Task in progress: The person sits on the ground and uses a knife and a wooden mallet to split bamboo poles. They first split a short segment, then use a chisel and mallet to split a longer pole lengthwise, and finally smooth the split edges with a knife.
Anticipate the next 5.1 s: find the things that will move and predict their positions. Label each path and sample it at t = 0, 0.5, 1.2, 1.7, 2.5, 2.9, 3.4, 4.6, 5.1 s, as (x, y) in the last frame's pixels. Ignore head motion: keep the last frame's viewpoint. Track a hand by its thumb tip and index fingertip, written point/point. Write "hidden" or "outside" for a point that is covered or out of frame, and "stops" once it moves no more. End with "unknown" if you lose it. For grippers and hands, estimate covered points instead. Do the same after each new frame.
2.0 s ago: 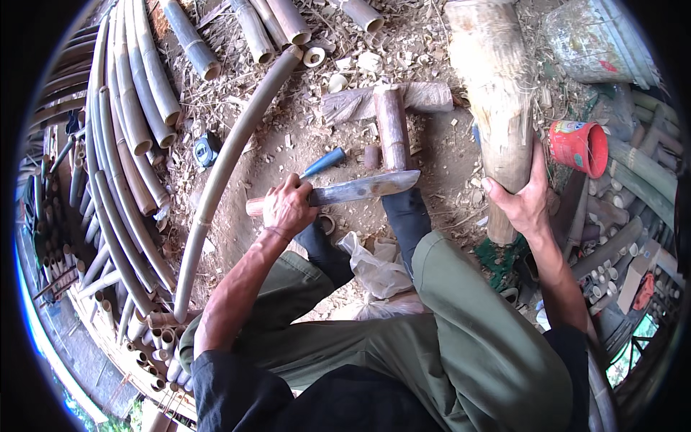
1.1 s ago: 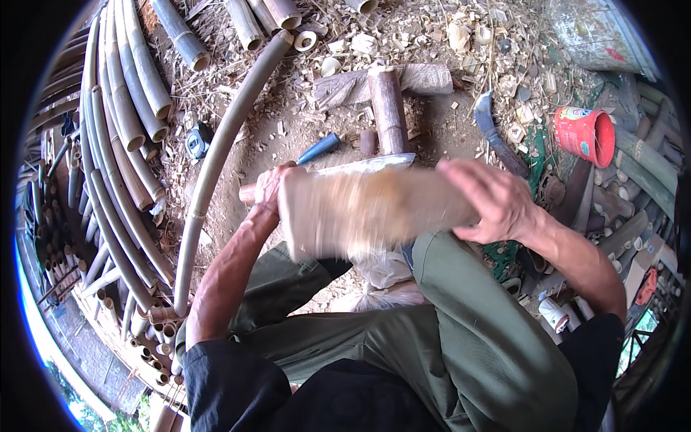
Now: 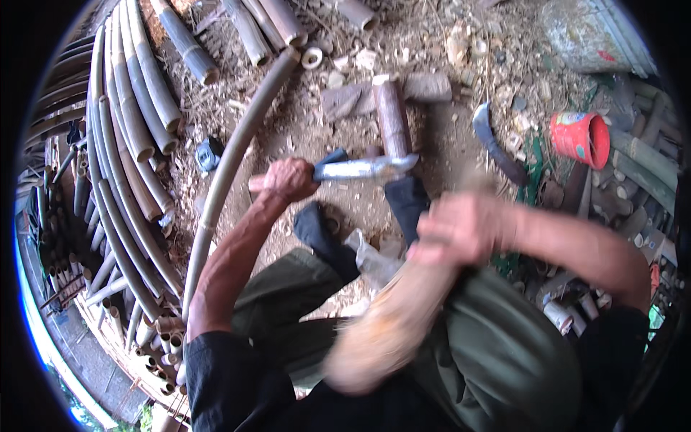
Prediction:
long straight knife with wooden handle: (333, 171) (330, 164) (336, 172) (328, 129) (322, 128) (329, 179) (327, 163) (322, 135) (249, 147)
thick wooden club mallet: (410, 297) (439, 173) (453, 198) (521, 108) (433, 52) (441, 61) (412, 210) (420, 127) (451, 185)
left hand: (312, 179)/(307, 177) (313, 172)/(304, 171) (323, 182)/(305, 181) (311, 137)/(279, 146) (311, 138)/(279, 149) (310, 182)/(300, 174) (306, 173)/(299, 168) (318, 143)/(287, 154) (267, 176)/(247, 175)
right hand: (452, 248)/(417, 219) (476, 178)/(457, 140) (491, 238)/(493, 186) (526, 182)/(532, 127) (438, 117)/(473, 56) (451, 135)/(479, 74) (454, 193)/(423, 167) (459, 173)/(455, 115) (504, 265)/(501, 236)

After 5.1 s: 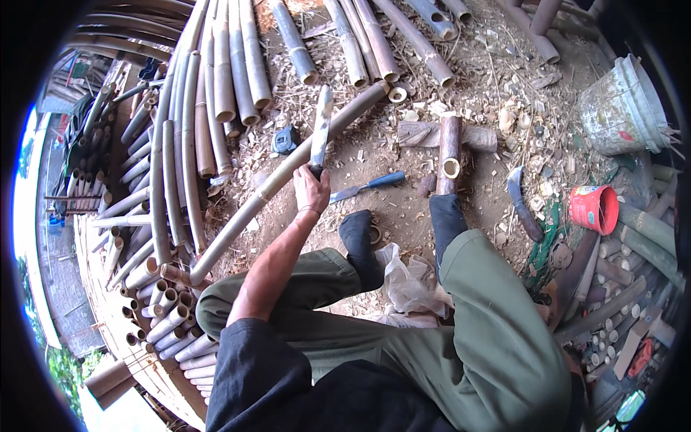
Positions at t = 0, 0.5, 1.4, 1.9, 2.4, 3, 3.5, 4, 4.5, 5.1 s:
long straight knife with wooden handle: (320, 143) (305, 170) (318, 155) stops
thick wooden club mallet: (480, 218) (489, 266) stops
curved carving knife with dark handle: (521, 208) (512, 198) (480, 220) (448, 230) (460, 214) (468, 208) (468, 179) (414, 218) (419, 188) (433, 181)
left hand: (327, 172)/(310, 166) (350, 182)/(336, 165) (462, 197)/(482, 220) (450, 201)/(454, 213) (458, 187)/(464, 198) (463, 177)/(467, 191) (435, 167)/(463, 182) (410, 228)/(396, 218) (412, 177)/(405, 169) (442, 159)/(437, 157)
right hand: (507, 312)/(509, 284) (499, 219)/(513, 198) (492, 214)/(486, 193) (453, 220)/(455, 207) (471, 194)/(468, 183) (472, 187)/(469, 180) (457, 176)/(459, 173) (420, 186)/(414, 201) (439, 165)/(427, 167) (456, 170)/(443, 161)

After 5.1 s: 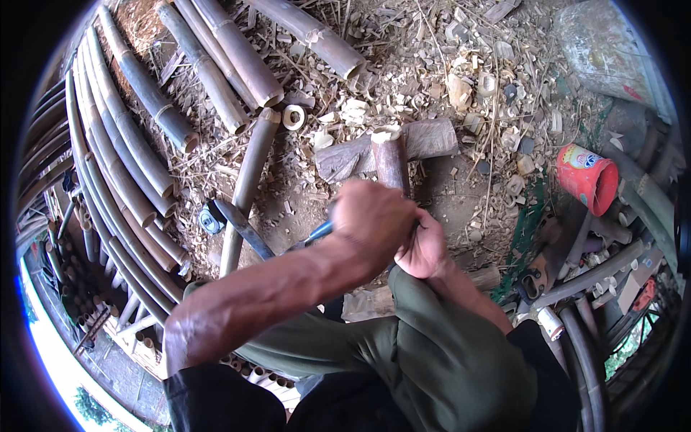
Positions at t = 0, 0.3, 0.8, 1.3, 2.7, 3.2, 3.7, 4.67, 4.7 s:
curved carving knife with dark handle: (389, 216) (383, 227) (409, 241) (398, 251) (375, 228) (375, 223) (436, 235) (442, 209) (440, 206)
left hand: (387, 224)/(382, 218) (357, 237)/(352, 235) (410, 279)/(396, 257) (383, 282)/(376, 259) (354, 239)/(348, 232) (376, 240)/(367, 234) (439, 219)/(429, 243) (399, 205)/(409, 210) (395, 206)/(405, 210)
right hand: (411, 205)/(392, 203) (395, 218)/(375, 223) (408, 228)/(401, 235) (399, 238)/(391, 242) (389, 217)/(379, 214) (401, 214)/(382, 222) (436, 247)/(437, 227) (418, 221)/(422, 220) (413, 221)/(419, 221)

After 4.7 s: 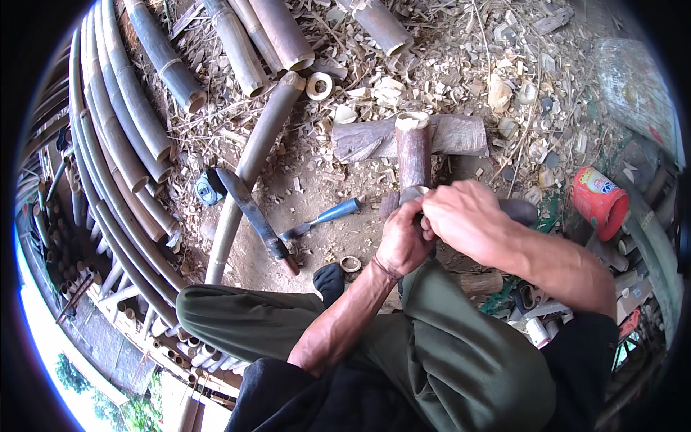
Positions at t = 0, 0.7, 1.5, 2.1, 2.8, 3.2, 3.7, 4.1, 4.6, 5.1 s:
curved carving knife with dark handle: (464, 206) (416, 230) (423, 240) (424, 240) (457, 202) (444, 219) (378, 233) (392, 211) (402, 215) (412, 244)
left hand: (417, 198)/(427, 205) (418, 226)/(410, 227) (420, 222)/(427, 223) (420, 218)/(423, 229) (425, 196)/(439, 205) (435, 233)/(441, 222) (369, 263)/(360, 244) (364, 217)/(357, 212) (393, 216)/(386, 218) (405, 277)/(395, 256)
right hand: (435, 218)/(442, 219) (414, 246)/(417, 224) (425, 263)/(427, 232) (423, 257)/(425, 227) (448, 219)/(448, 211) (447, 219)/(462, 221) (379, 218)/(374, 231) (419, 198)/(401, 200) (422, 208)/(403, 214) (408, 237)/(408, 235)

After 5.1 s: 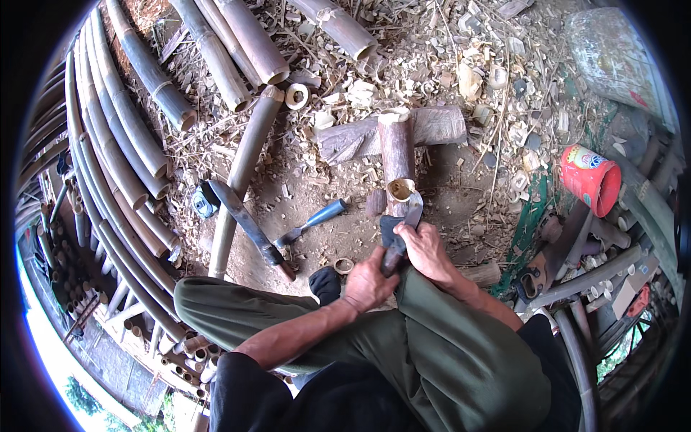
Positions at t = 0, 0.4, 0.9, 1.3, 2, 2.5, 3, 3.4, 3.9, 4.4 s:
curved carving knife with dark handle: (401, 240) (375, 234) (395, 244) (393, 241) (368, 213) (378, 215) (473, 193) (459, 202) (459, 197) (467, 200)
left hand: (397, 274)/(386, 253) (342, 247)/(349, 232) (360, 252)/(367, 243) (379, 273)/(373, 252) (340, 218)/(341, 214) (354, 233)/(351, 228) (445, 187)/(432, 174) (414, 207)/(385, 183) (412, 202)/(386, 181) (411, 208)/(390, 178)
right hand: (396, 233)/(397, 232) (386, 225)/(369, 227) (401, 240)/(391, 237) (396, 232)/(393, 233) (385, 207)/(368, 202) (398, 204)/(377, 213) (462, 208)/(472, 173) (448, 203)/(455, 193) (453, 197)/(461, 187) (469, 187)/(471, 179)

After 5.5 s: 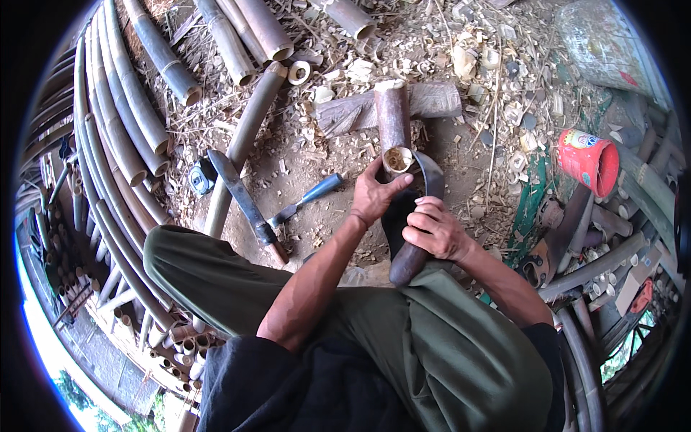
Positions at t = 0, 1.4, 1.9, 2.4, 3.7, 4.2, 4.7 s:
curved carving knife with dark handle: (425, 216) (537, 58) (612, 57) (438, 338) hidden (576, 274) (436, 145)
short brown bamboo segment with side hole: (394, 134) (402, 107) (402, 107) (402, 107) (407, 107) (387, 138) (392, 150)
right hand: (413, 240)/(408, 233) (516, 67)/(532, 52) (613, 80)/(627, 48) (423, 360)/(452, 346) (436, 348)/(446, 337) (549, 293)/(560, 270) (422, 131)/(428, 126)

